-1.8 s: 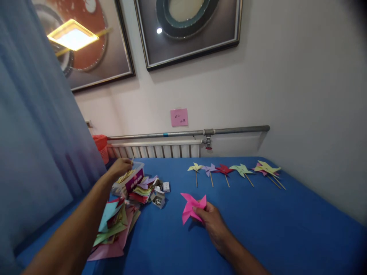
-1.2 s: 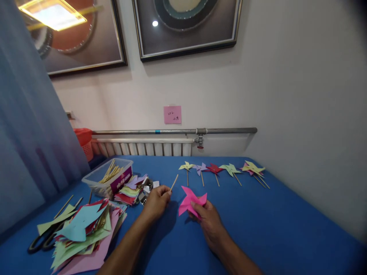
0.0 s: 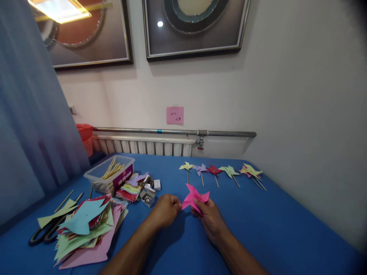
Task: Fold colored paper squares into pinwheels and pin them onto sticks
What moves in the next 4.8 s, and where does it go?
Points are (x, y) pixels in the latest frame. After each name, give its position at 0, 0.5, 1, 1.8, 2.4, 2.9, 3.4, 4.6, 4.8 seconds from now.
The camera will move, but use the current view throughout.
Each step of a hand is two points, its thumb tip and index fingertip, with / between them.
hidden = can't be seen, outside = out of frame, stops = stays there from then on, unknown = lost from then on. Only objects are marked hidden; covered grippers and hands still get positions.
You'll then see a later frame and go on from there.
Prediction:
pink paper pinwheel: (195, 199) (195, 199) (195, 199) (196, 200) (196, 199) (196, 198) (196, 199) (196, 198) (193, 192)
right hand: (192, 196)/(194, 199) (192, 197)/(194, 197) (193, 197)/(195, 197) (193, 197)/(194, 197) (193, 197)/(195, 196) (194, 197)/(196, 198) (194, 197)/(197, 197) (193, 197)/(196, 198) (199, 190)/(199, 193)

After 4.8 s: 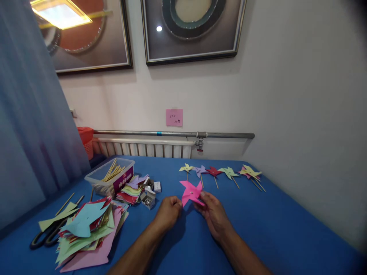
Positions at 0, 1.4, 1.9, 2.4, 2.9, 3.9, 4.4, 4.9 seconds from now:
pink paper pinwheel: (192, 193) (181, 176) (177, 176) (180, 175) (180, 174) (176, 165) stops
wooden stick: hidden (183, 200) (181, 201) (183, 198) (182, 196) (174, 177) stops
left hand: (181, 203)/(181, 209) (186, 200)/(183, 202) (184, 199)/(182, 204) (187, 204)/(184, 210) (183, 203)/(182, 209) (174, 185)/(175, 187) (178, 180)/(176, 181) (174, 179)/(173, 181)
right hand: (198, 192)/(199, 194) (183, 213)/(184, 219) (184, 214)/(184, 219) (187, 210)/(187, 217) (185, 211)/(184, 217) (183, 212)/(180, 216) stops

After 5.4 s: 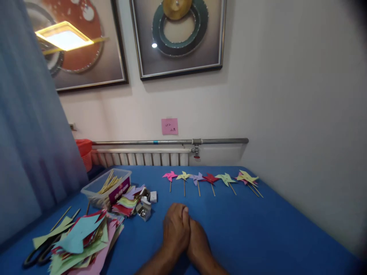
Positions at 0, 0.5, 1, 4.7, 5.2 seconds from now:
light blue paper square: (79, 233) (79, 233) (79, 233) (85, 226) (78, 225)
left hand: (184, 207)/(188, 213) (181, 208)/(184, 213) (186, 216)/(190, 215) (75, 245)/(82, 237) (59, 244)/(71, 238)
right hand: (179, 215)/(174, 220) (181, 212)/(178, 217) (188, 210)/(186, 209) unknown

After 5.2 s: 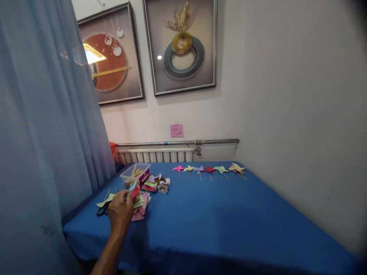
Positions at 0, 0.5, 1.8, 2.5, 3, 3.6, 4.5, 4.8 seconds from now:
light blue paper square: (132, 188) (202, 240) (191, 190) (189, 187) (190, 188) stops
left hand: (129, 193)/(131, 193) (189, 250)/(195, 251) (189, 182)/(186, 186) (188, 183)/(188, 185) (189, 184)/(187, 187) (185, 184)/(183, 185) (187, 188)/(189, 189) (186, 190)/(191, 191)

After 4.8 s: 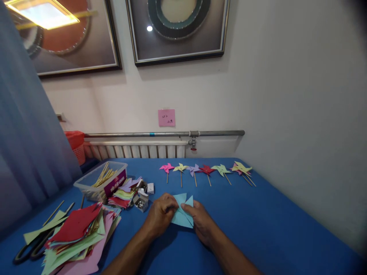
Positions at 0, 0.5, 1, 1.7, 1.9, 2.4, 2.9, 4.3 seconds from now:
left hand: (174, 208)/(181, 210) (174, 206)/(181, 208) (174, 207)/(182, 211) (177, 205)/(170, 209) (176, 202)/(169, 207) (178, 201)/(170, 208) (178, 201)/(169, 209) (170, 196)/(168, 191)

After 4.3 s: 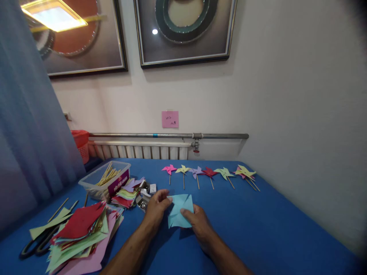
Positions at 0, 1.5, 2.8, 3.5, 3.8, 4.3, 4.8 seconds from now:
left hand: (173, 198)/(171, 193) (174, 208)/(181, 211) (182, 211)/(175, 211) (180, 210)/(172, 211) (177, 206)/(170, 207) (177, 204)/(172, 205) (178, 207)/(176, 205)
right hand: (179, 207)/(178, 209) (180, 209)/(179, 214) (176, 208)/(176, 210) (177, 207)/(176, 210) (180, 205)/(180, 198) (177, 211)/(176, 214) (179, 208)/(183, 216)

